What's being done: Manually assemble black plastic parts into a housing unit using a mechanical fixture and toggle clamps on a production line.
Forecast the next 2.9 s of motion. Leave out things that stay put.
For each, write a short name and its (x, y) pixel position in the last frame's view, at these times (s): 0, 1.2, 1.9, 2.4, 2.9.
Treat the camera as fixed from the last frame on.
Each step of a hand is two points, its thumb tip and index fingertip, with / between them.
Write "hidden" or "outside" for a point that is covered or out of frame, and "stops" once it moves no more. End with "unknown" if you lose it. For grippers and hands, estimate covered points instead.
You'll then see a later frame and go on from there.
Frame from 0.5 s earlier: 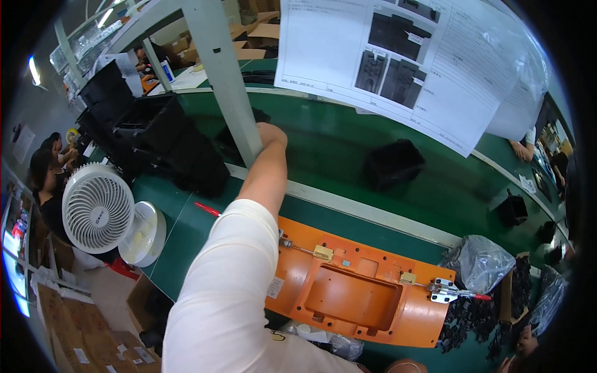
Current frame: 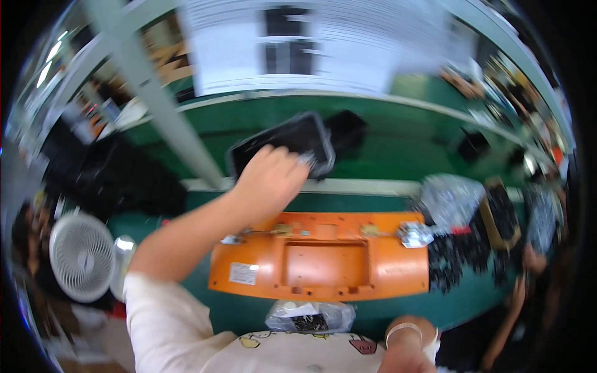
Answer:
black plastic housing: (282, 151) (307, 252) (333, 252) (326, 260) (321, 260)
small black plastic latch: hidden hidden (434, 256) (376, 276) (303, 266)
small black plastic latch: hidden hidden (437, 271) (397, 286) (355, 271)
left hand: (297, 182)/(301, 169) (313, 293)/(319, 286) (335, 293)/(348, 283) (355, 288)/(347, 269) (308, 273)/(316, 251)
right hand: outside (450, 239)/(452, 239) (438, 258)/(436, 258) (373, 286)/(379, 277) (342, 285)/(344, 247)

